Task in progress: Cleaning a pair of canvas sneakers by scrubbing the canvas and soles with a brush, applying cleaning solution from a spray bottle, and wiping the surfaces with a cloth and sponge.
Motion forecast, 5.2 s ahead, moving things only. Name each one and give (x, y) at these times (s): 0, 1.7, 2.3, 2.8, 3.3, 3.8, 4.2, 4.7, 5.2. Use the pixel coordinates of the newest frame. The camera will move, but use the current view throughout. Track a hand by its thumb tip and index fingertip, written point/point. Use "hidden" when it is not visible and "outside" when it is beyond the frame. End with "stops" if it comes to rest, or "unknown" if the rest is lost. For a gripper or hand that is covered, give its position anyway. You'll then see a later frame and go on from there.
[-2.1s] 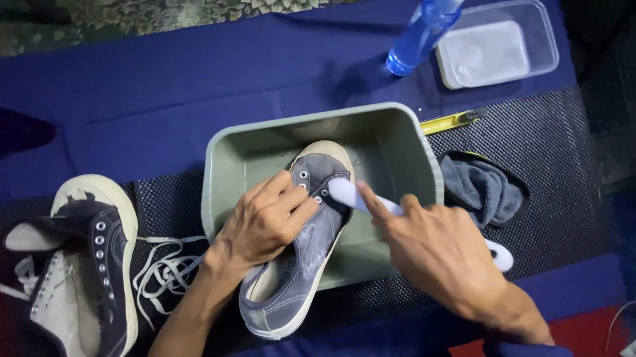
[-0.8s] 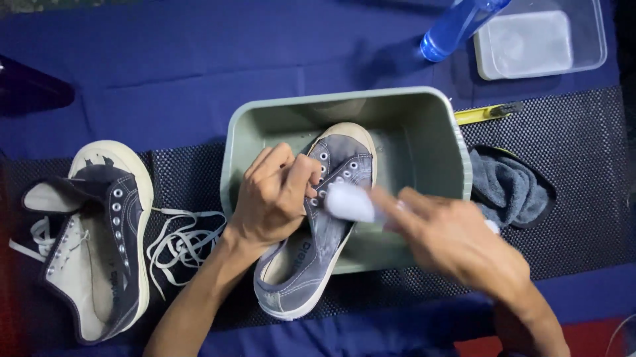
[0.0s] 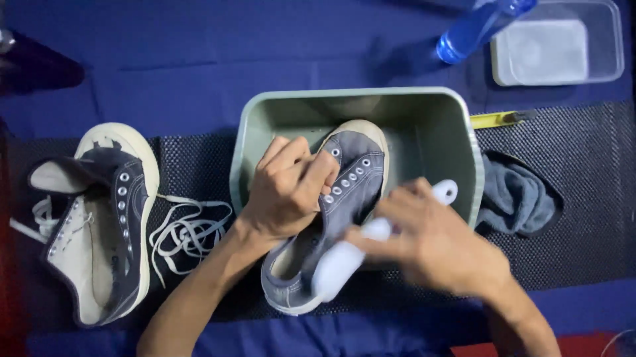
gray canvas sneaker: (326, 218) (331, 226) (325, 228) (331, 215) (326, 221) (313, 230) (326, 225) stops
white scrub brush: (380, 234) (625, 195) stops
gray and yellow cloth: (519, 194) hidden (447, 212) (411, 239) (419, 211) (383, 203) (404, 197) (399, 191) (393, 192)
left hand: (309, 164)/(322, 183) (325, 169)/(342, 173) (349, 178)/(345, 172) (338, 168)/(339, 176) (335, 164)/(337, 176) (327, 153)/(339, 157) (325, 156)/(347, 156) (336, 167)/(356, 167) (332, 164)/(360, 163)

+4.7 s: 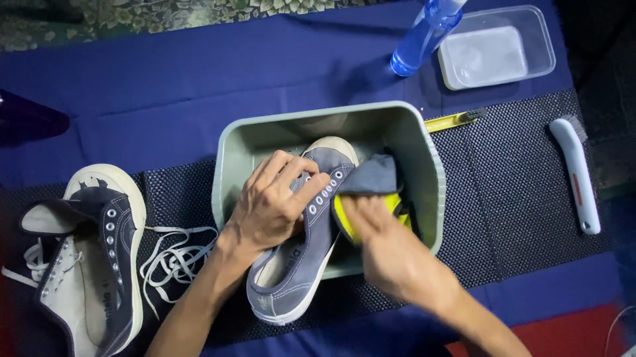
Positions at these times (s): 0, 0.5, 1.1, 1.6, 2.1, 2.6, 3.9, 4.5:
gray and yellow cloth: (373, 196) (367, 197) (362, 216) (351, 241) (355, 238) (414, 177) (348, 246) (353, 240)
left hand: (307, 179)/(325, 177) (303, 177)/(328, 174) (305, 178)/(316, 191) (300, 174)/(312, 189) (297, 177)/(317, 188) (297, 177)/(317, 182) (303, 167)/(312, 178) (298, 165)/(311, 175)
right hand: (374, 240)/(346, 193) (363, 233)/(330, 185) (372, 284)/(331, 255) (343, 320)/(314, 294) (342, 293)/(320, 274) (451, 201)/(447, 156) (368, 342)/(324, 283) (372, 304)/(334, 272)

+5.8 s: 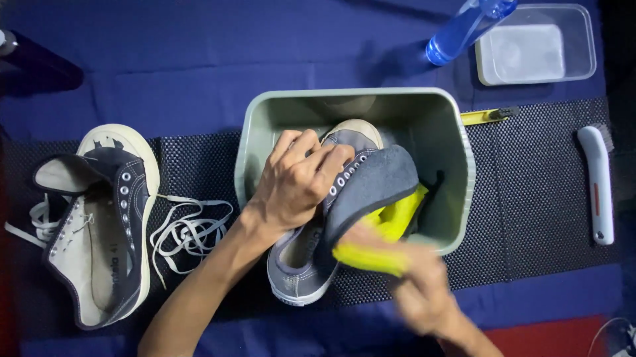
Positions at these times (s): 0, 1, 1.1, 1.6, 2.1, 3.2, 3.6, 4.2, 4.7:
gray and yellow cloth: (376, 208) (378, 220) (408, 210) (385, 198) (454, 184) (395, 183) (390, 183) (387, 198) (385, 206)
right hand: (388, 267)/(350, 234) (396, 289)/(360, 265) (432, 237)/(419, 220) (382, 245)/(354, 213) (519, 227)/(516, 210) (391, 228)/(374, 217) (408, 194)/(379, 181) (383, 257)/(356, 216) (408, 271)/(364, 222)

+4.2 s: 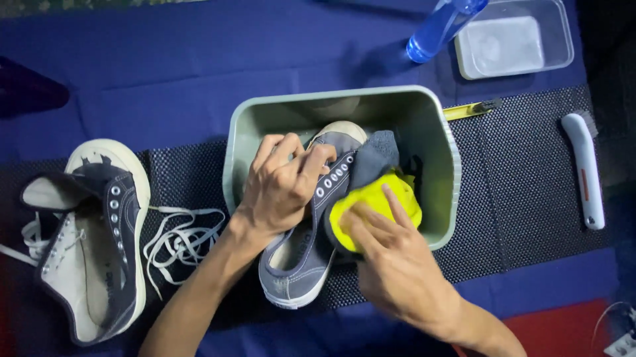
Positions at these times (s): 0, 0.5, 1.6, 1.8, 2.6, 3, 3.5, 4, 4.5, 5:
gray canvas sneaker: (314, 216) (313, 214) (316, 216) (319, 215) (327, 225) (330, 229) (337, 214) (341, 197) (333, 193) (328, 197)
gray and yellow cloth: (376, 196) (373, 204) (467, 230) (517, 212) (478, 199) stops
blue spray bottle: (447, 24) (447, 24) (447, 24) (447, 24) (447, 24) (447, 24) (447, 24) (446, 14) (546, 138) (414, 298)
left hand: (320, 149)/(327, 158) (323, 148)/(326, 157) (318, 154)/(327, 158) (325, 157)/(335, 158) (337, 187)/(358, 182) (327, 191)/(360, 202) (330, 191)/(332, 199) (329, 209)/(306, 221) (316, 191)/(275, 205) (315, 190)/(276, 206)
right hand: (373, 255)/(344, 216) (396, 267)/(350, 221) (590, 263)/(549, 258) (397, 72)/(408, 103) (473, 179)/(501, 131) (395, 220)/(398, 127) (434, 127)/(442, 104) outside (612, 106)/(576, 104) (365, 303)/(366, 283)

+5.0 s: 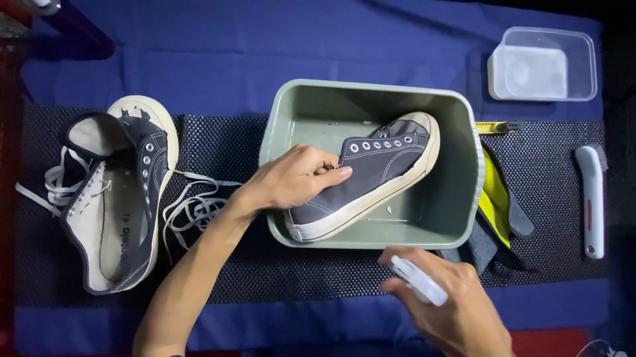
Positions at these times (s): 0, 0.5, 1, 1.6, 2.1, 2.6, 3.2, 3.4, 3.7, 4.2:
white scrub brush: (592, 201) (592, 201) (592, 201) (592, 201) (592, 201) (602, 190) (581, 107) (561, 96) (573, 84) (507, 167)
blue spray bottle: (425, 293) (464, 267) (480, 269) (573, 92) (485, 47) (489, 50) stops
left hand: (350, 171)/(312, 180) (348, 171)/(310, 178) (346, 172)/(315, 186) (346, 171)/(329, 184) (347, 173)/(339, 188) (342, 174)/(346, 182) (336, 163)/(351, 158) (337, 162)/(353, 157) (345, 159)/(363, 151) (343, 156)/(353, 164)
right hand: (384, 286)/(388, 266) (425, 248)/(424, 245) (450, 239)/(444, 251) (621, 41)/(633, 29) (479, 11)/outside (585, 167)/(635, 155) (564, 90)/(578, 84) (546, 79)/(560, 76) (567, 76)/(581, 73) (487, 168)/(465, 157)

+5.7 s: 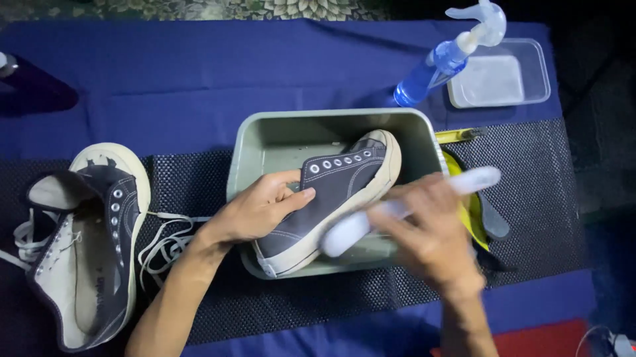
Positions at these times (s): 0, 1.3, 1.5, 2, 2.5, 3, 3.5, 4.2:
white scrub brush: (409, 206) (419, 193) (375, 221) (360, 232) (356, 238) (374, 230) (383, 221) (361, 253)
left hand: (312, 193)/(325, 194) (315, 193)/(328, 196) (313, 194)/(324, 198) (314, 192)/(323, 199) (315, 196)/(319, 205) (315, 195)/(324, 202) (317, 194)/(321, 204) (316, 197)/(319, 207)
right hand: (399, 214)/(369, 204) (395, 200)/(373, 201) (366, 224)/(344, 222) (340, 240)/(326, 237) (329, 244)/(310, 240) (350, 243)/(323, 238) (356, 234)/(330, 233) (345, 258)/(302, 246)

